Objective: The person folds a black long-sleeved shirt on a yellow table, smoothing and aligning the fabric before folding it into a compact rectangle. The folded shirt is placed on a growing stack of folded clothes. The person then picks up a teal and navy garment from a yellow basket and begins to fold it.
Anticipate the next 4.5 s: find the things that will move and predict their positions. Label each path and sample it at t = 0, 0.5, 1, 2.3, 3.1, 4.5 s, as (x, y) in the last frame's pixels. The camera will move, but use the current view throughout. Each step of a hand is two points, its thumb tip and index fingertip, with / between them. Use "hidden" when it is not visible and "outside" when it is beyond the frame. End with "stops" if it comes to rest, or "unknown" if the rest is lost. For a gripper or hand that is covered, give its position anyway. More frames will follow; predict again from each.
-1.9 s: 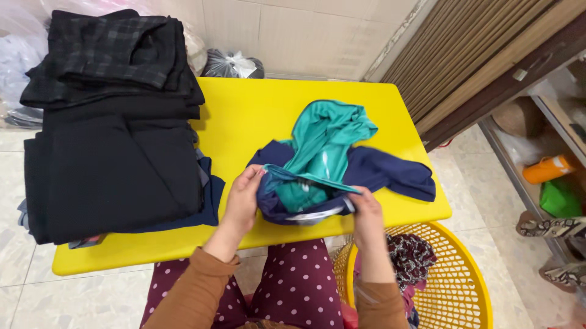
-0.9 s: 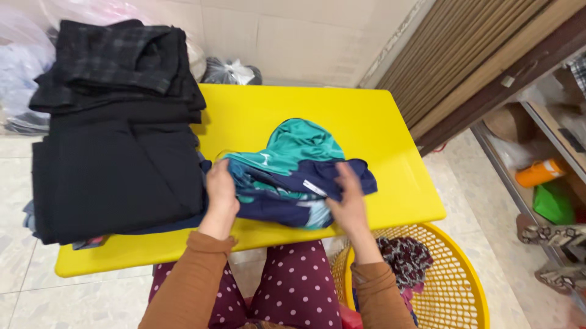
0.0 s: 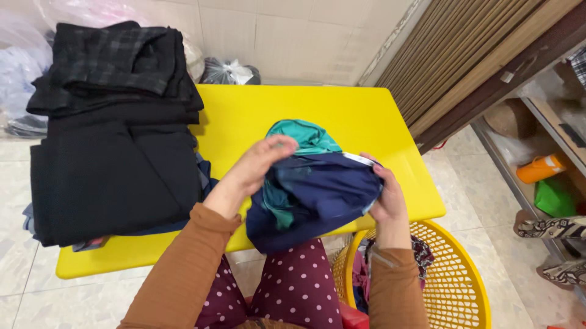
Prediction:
teal and navy long-sleeved jersey: (309, 187) (295, 183) (292, 179) (290, 176) (286, 180) (300, 172)
left hand: (290, 148)/(291, 145) (302, 194)/(286, 163) (297, 204)/(294, 186) (302, 197)/(303, 172) (308, 200)/(302, 173) (304, 205)/(304, 181)
right hand: (370, 168)/(363, 156) (317, 189)/(335, 169) (316, 185)/(337, 163) (362, 177)/(367, 162) (413, 183)/(415, 182) (359, 185)/(374, 163)

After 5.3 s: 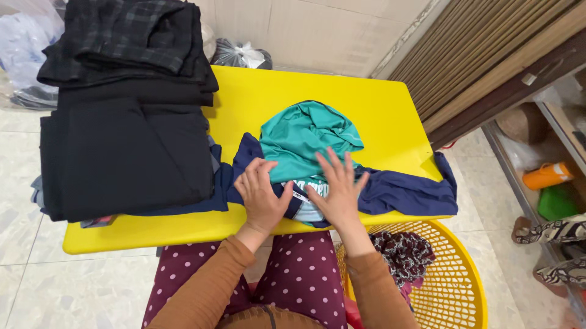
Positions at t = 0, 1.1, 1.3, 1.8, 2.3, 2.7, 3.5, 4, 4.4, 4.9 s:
teal and navy long-sleeved jersey: (307, 164) (309, 162) (305, 167) (312, 175) (301, 179) (307, 179) (321, 183) (327, 175) (327, 176) (326, 191)
left hand: (291, 183)/(275, 163) (305, 173)/(281, 145) (287, 162)/(281, 151) (277, 151)/(262, 126) (275, 155)/(273, 148) (276, 154)/(277, 143) (315, 190)/(310, 159) (319, 196)/(314, 168) (317, 192)/(310, 163) (294, 166)/(286, 157)
right hand: (310, 190)/(320, 162) (313, 169)/(333, 144) (304, 185)/(329, 159) (368, 140)/(360, 128) (321, 152)/(327, 131) (339, 158)/(341, 147) (319, 170)/(333, 144) (325, 172)/(339, 150) (323, 170)/(331, 143) (343, 187)/(343, 189)

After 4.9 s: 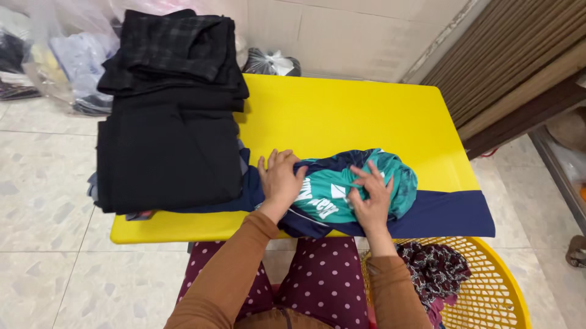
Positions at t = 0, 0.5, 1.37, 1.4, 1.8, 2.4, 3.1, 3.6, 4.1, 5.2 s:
teal and navy long-sleeved jersey: (337, 192) (331, 189) (314, 163) (316, 168) (317, 172) (328, 177) (314, 174) (316, 182) (307, 181) (305, 182)
left hand: (305, 168)/(298, 159) (289, 147)/(291, 147) (278, 140)/(288, 140) (276, 144)/(287, 147) (287, 161)/(283, 151) (316, 169)/(286, 143) (281, 155)/(290, 148) (285, 157)/(266, 135) (313, 222)/(314, 203) (281, 163)/(285, 167)
right hand: (354, 188)/(354, 190) (345, 186)/(349, 175) (323, 157)/(336, 125) (322, 166)/(335, 135) (332, 181)/(333, 174) (359, 128)/(357, 141) (322, 168)/(329, 160) (347, 144)/(357, 126) (330, 172)/(345, 155) (316, 179)/(316, 173)

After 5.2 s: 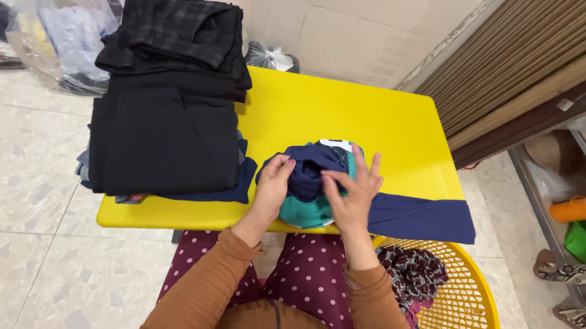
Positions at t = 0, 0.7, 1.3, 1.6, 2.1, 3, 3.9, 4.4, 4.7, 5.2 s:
teal and navy long-sleeved jersey: (313, 185) (323, 189) (317, 185) (318, 184) (319, 189) (319, 187) (319, 180) (309, 170) (306, 162) (305, 171)
left hand: (292, 163)/(294, 167) (299, 160)/(296, 158) (314, 200)/(314, 197) (307, 201)/(306, 196) (322, 184)/(319, 181) (318, 173)/(312, 169) (326, 199)/(314, 166) (311, 171)/(296, 154) (301, 173)/(299, 163) (309, 176)/(292, 157)
right hand: (325, 183)/(325, 177) (365, 193)/(366, 188) (332, 183)/(335, 176) (355, 167)/(360, 159) (333, 199)/(336, 191) (325, 187)/(329, 183) (335, 185)/(352, 168) (318, 198)/(334, 176) (344, 149)/(351, 140) (361, 157)/(349, 155)

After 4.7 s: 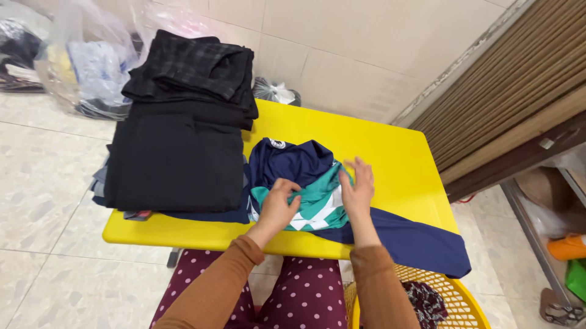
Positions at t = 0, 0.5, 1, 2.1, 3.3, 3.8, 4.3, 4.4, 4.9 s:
teal and navy long-sleeved jersey: (304, 187) (303, 195) (311, 198) (308, 205) (326, 192) (313, 209) (337, 197) (332, 186) (278, 211)
left hand: (299, 197)/(297, 188) (307, 200)/(291, 182) (318, 182)/(310, 191) (306, 187)/(297, 194) (307, 229)/(298, 214) (327, 241)/(316, 224) (316, 221)/(299, 228) (303, 220)/(285, 227) (288, 219)/(272, 218)
right hand: (339, 176)/(346, 167) (356, 183)/(344, 181) (343, 214)/(340, 214) (341, 215)/(340, 215) (344, 200)/(348, 201) (349, 218)/(354, 216) unknown

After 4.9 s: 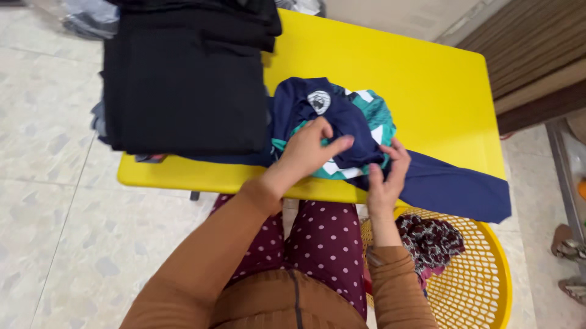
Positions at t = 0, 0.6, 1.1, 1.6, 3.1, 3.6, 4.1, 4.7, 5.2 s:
teal and navy long-sleeved jersey: (337, 133) (340, 131) (341, 133) (343, 130) (345, 133) (343, 135) (339, 135) (349, 131) (346, 127)
left hand: (350, 143)/(329, 141) (345, 140)/(342, 146) (348, 164)/(343, 150) (348, 147)/(347, 148) (345, 146)/(341, 151) (331, 168)/(335, 141) (342, 167)/(345, 160) (321, 126)/(322, 118) (346, 147)/(347, 111)
right hand: (372, 163)/(381, 150) (379, 164)/(392, 154) (398, 153)/(389, 142) (356, 168)/(359, 163) (431, 159)/(426, 140) (386, 178)/(394, 155) (381, 195)/(388, 172) (423, 183)/(427, 181) (423, 170)/(452, 158)

